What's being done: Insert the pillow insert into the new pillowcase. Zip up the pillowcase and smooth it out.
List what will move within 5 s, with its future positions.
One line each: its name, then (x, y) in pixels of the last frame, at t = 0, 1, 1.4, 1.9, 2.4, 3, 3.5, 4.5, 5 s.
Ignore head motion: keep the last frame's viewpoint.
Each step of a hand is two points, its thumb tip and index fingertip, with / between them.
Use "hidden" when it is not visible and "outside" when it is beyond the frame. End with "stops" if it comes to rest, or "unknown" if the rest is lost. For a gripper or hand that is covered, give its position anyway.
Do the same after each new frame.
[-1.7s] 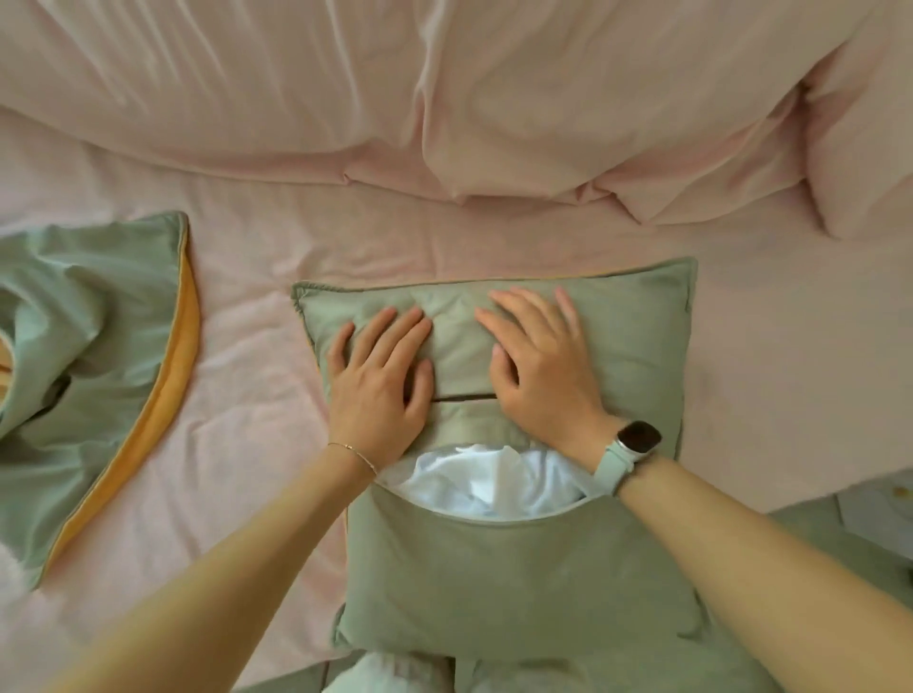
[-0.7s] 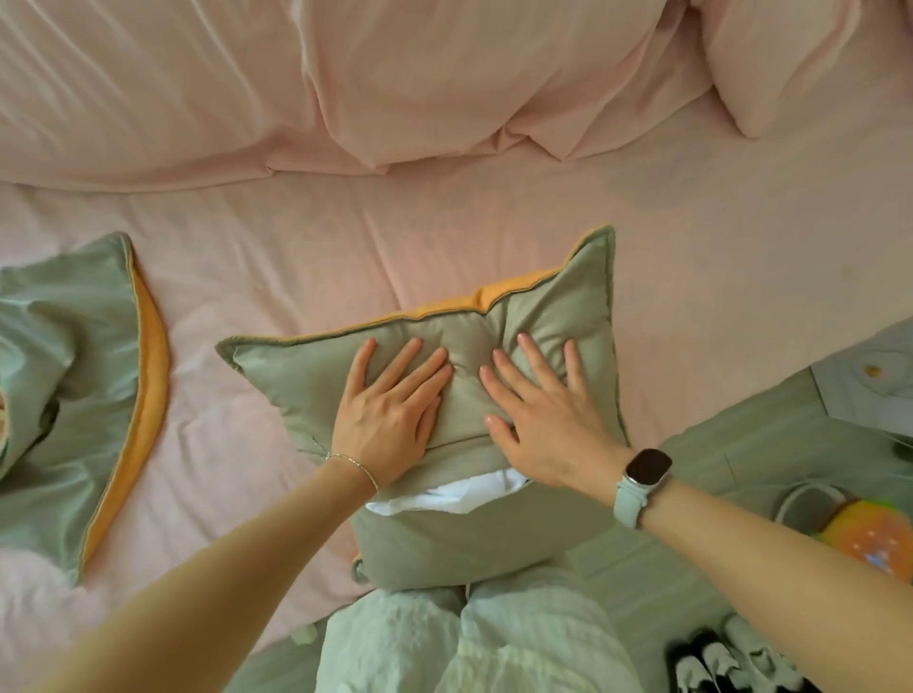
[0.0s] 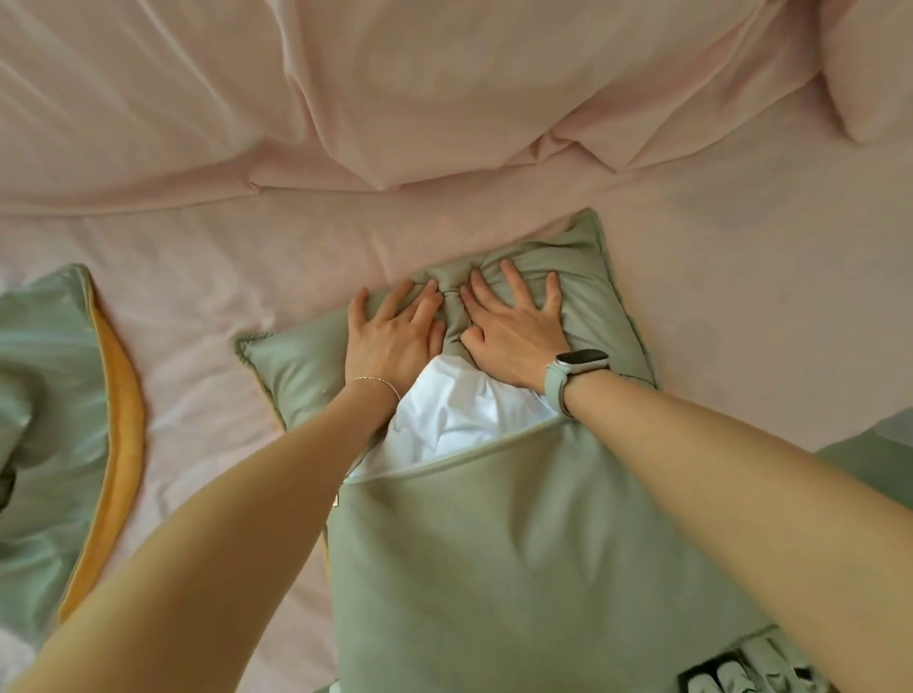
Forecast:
stuffed green pillow with orange back: (492, 472) (409, 440) (411, 490) outside outside (172, 582) (172, 485) (203, 581) (200, 588)
left hand: (442, 315)/(437, 292) (231, 472)/(266, 477) (309, 544)/(305, 519) outside outside/(210, 658) (307, 633)/(269, 589) (268, 516)/(245, 478) (228, 615)/(220, 617) (211, 579)/(175, 533)
right hand: (470, 320)/(459, 279) (233, 258)/(238, 102) (434, 529)/(522, 433) outside (215, 635)/(184, 610) (348, 603)/(300, 554) (287, 481)/(261, 447) (249, 577)/(215, 543) (295, 390)/(284, 362)

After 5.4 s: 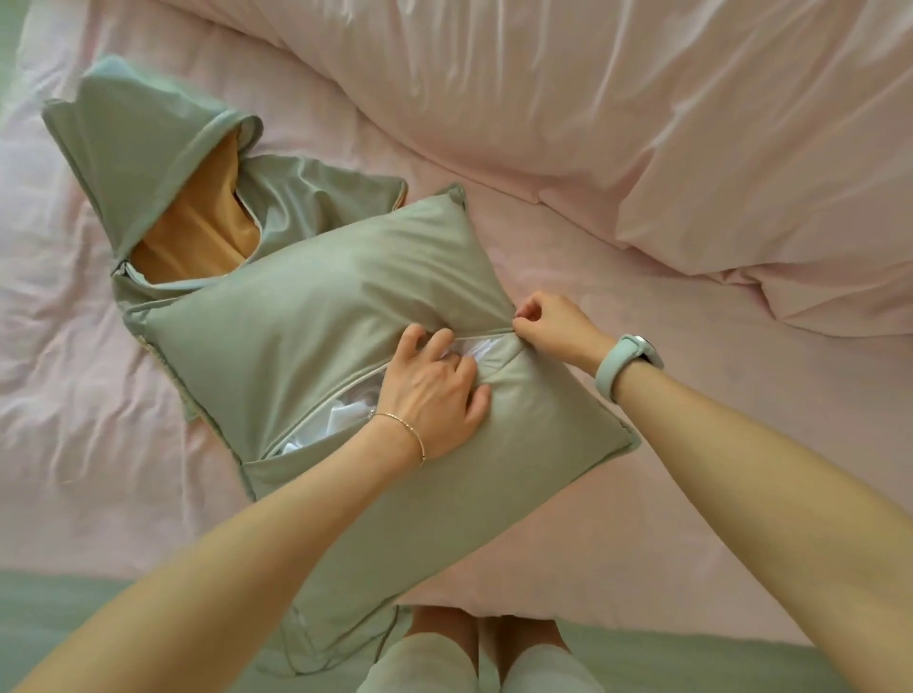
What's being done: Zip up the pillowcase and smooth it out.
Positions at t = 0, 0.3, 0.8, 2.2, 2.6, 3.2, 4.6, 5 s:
stuffed green pillow with orange back: (388, 400) (381, 388) (429, 343) (566, 244) (565, 244) (546, 235) (562, 280) (549, 278)
left hand: (478, 379)/(441, 390) (468, 399)/(443, 406) (478, 256)/(445, 216) (674, 96)/(657, 76) (656, 102)/(660, 132) (589, 120)/(604, 95) (519, 296)/(516, 233) (549, 310)/(548, 264)
right hand: (515, 318)/(511, 319) (528, 321)/(523, 322) (565, 205)/(556, 196) (682, 157)/(702, 152) (671, 162)/(671, 194) (601, 303)/(600, 340) (542, 456)/(564, 497) (597, 258)/(612, 201)

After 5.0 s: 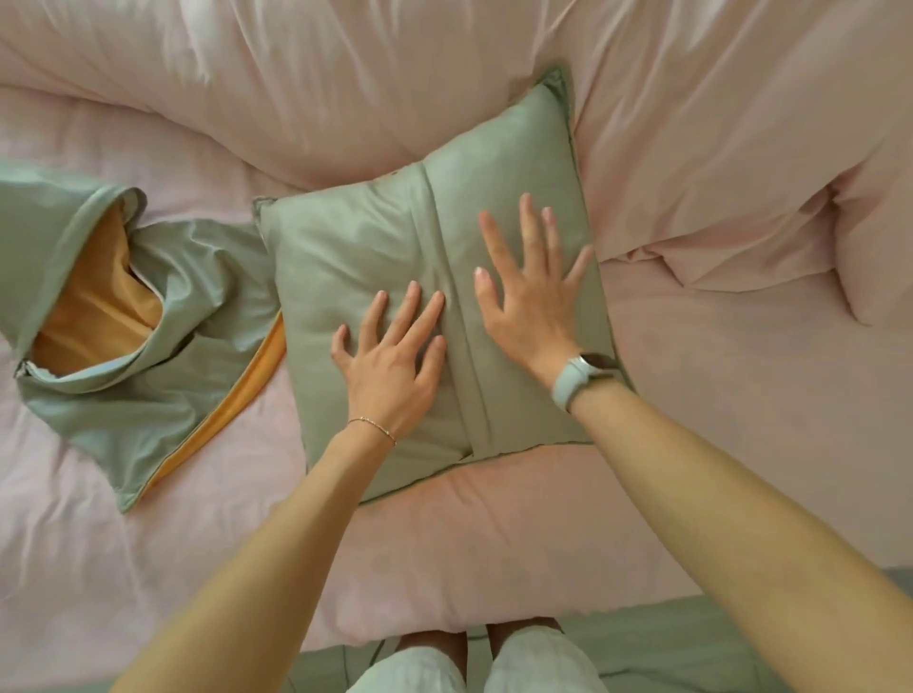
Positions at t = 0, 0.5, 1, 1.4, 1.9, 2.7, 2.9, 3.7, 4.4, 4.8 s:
stuffed green pillow with orange back: (439, 300) (444, 308) (452, 385) (458, 387) (452, 370) (460, 387) (463, 379) (445, 389) (409, 479) (405, 481)
left hand: (440, 333)/(438, 286) (395, 323)/(368, 289) (367, 350)/(363, 338) (376, 381)/(355, 359) (340, 335)/(340, 323) (340, 347)/(330, 325) (328, 318)/(315, 296) (319, 328)/(312, 305) (350, 364)/(342, 304) (352, 445)/(315, 401)
right hand: (481, 272)/(484, 216) (517, 288)/(509, 281) (391, 315)/(377, 276) (388, 362)/(375, 328) (345, 304)/(359, 303) (334, 337)/(324, 312) (327, 305)/(311, 283) (341, 313)/(316, 285) (467, 351)/(483, 313) (399, 392)/(400, 337)

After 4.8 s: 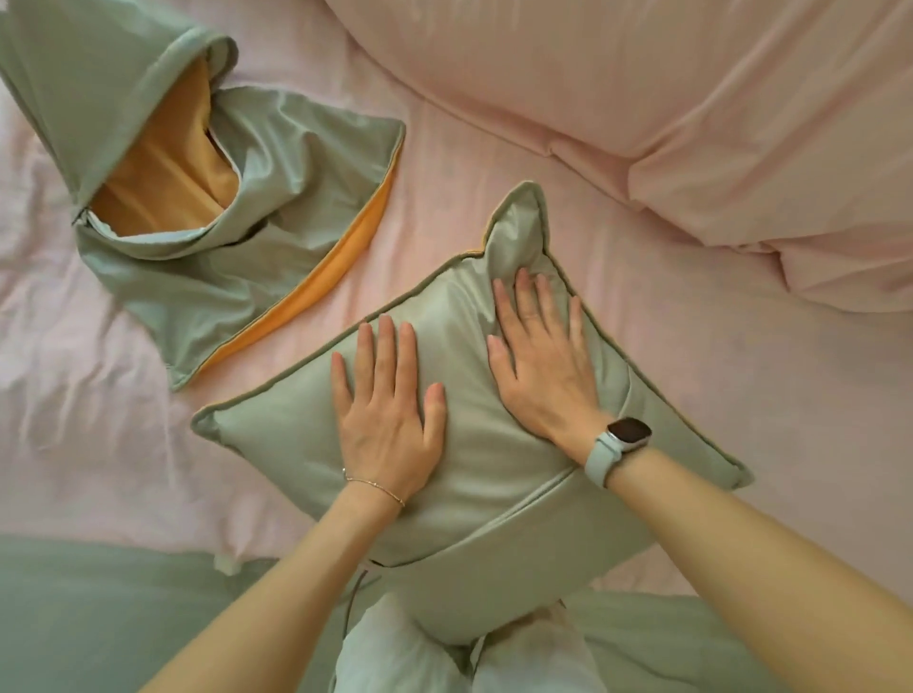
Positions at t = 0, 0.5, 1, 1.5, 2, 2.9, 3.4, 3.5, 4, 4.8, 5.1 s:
stuffed green pillow with orange back: (478, 429) (473, 399) (453, 411) (464, 442) (473, 407) (477, 427) (471, 452) (491, 435) (531, 400) (536, 370) (536, 388)
left hand: (429, 378)/(396, 324) (429, 313)/(399, 279) (374, 300)/(374, 281) (419, 425)/(409, 399) (392, 307)/(385, 287) (404, 356)/(402, 326) (411, 384)/(408, 344) (447, 352)/(448, 309) (435, 310)/(426, 283) (426, 230)/(422, 237) (508, 270)/(494, 220)
right hand: (492, 334)/(500, 275) (476, 264)/(483, 241) (438, 271)/(421, 247) (464, 417)/(449, 384) (409, 298)/(390, 279) (422, 346)/(409, 319) (432, 336)/(446, 330) (488, 306)/(503, 308) (473, 277)/(457, 232) (456, 226)/(440, 203) (584, 305)/(592, 250)

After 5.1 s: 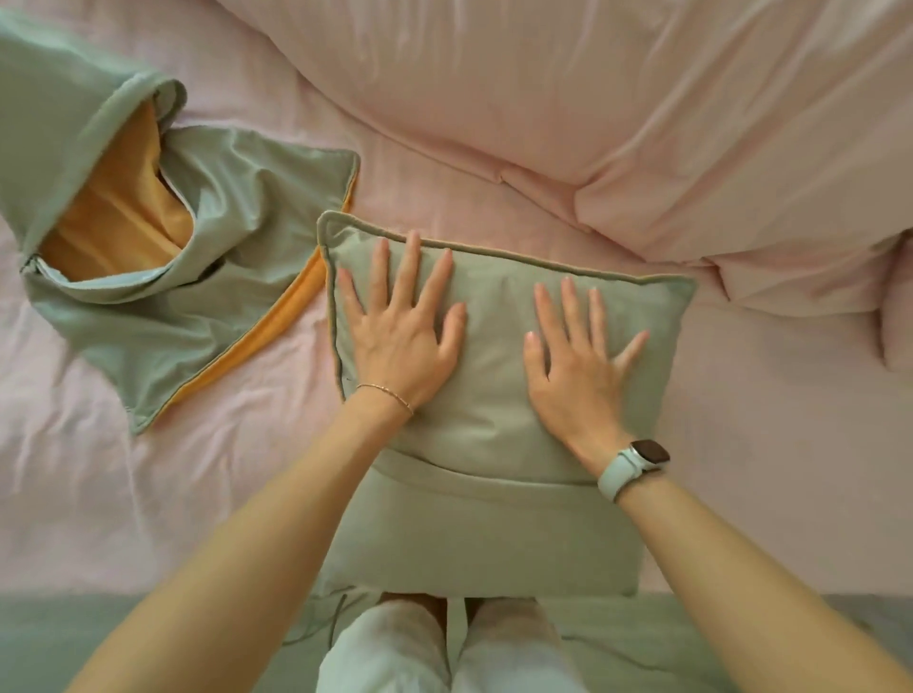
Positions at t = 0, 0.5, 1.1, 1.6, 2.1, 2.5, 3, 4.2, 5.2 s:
left hand: (459, 304)/(444, 256) (470, 381)/(475, 336) (483, 331)/(481, 289) (423, 337)/(404, 287) (439, 423)/(410, 351) (448, 389)/(416, 320) (553, 356)/(562, 306) (532, 377)/(518, 315) (355, 403)/(311, 379)
right hand: (532, 334)/(538, 281) (506, 367)/(520, 320) (528, 305)/(530, 266) (615, 355)/(618, 316) (595, 409)/(612, 363) (608, 374)/(621, 327) (590, 402)/(601, 352) (645, 315)/(655, 305) (620, 437)/(652, 417)

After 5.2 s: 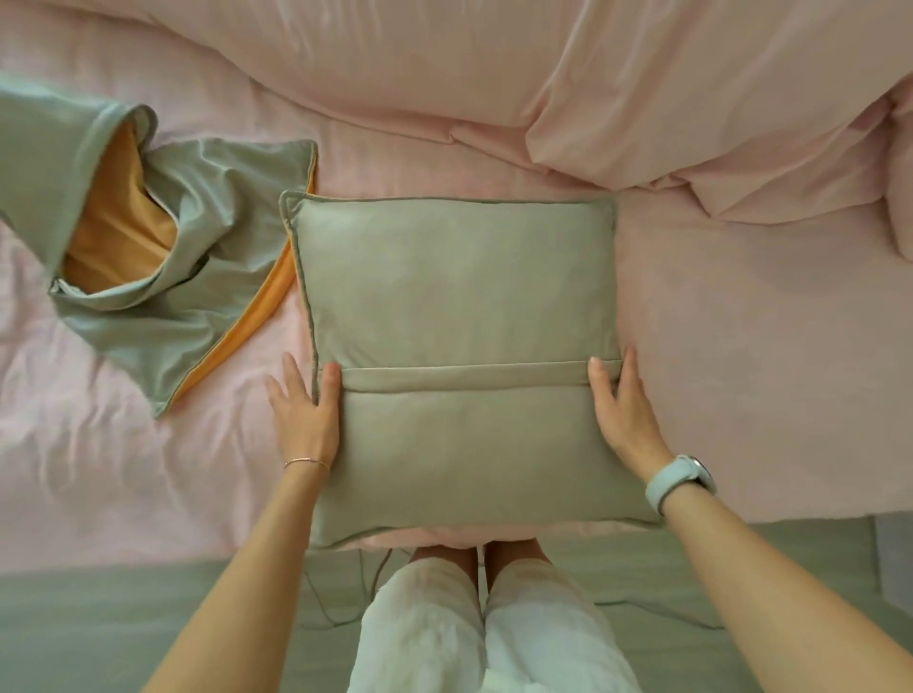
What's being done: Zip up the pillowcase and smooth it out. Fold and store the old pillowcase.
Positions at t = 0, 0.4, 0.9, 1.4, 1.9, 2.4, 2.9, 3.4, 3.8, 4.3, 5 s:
stuffed green pillow with orange back: (468, 364) (537, 360) (530, 338) (538, 354) (526, 351) (536, 349) stops
empty green and orange pillowcase: (157, 240) (157, 240) (157, 240) (157, 240) (157, 240) (157, 240) (157, 240) (157, 240) (152, 245) outside (31, 295)
left hand: (331, 361)/(294, 349) (433, 380)/(376, 367) (481, 449)/(468, 401) (491, 483)/(473, 428) (487, 453)/(481, 405) (511, 496)/(493, 407) (472, 491)/(468, 424) (148, 408)/(118, 373) (52, 324)/(80, 325) outside outside
right hand: (593, 360)/(631, 340) (642, 363)/(672, 313) (501, 402)/(492, 361) (570, 495)/(558, 433) (545, 460)/(526, 425) (597, 467)/(589, 411) (592, 478)/(589, 413) (308, 376)/(290, 316) (239, 282)/(279, 288) (69, 87)/(81, 92) outside

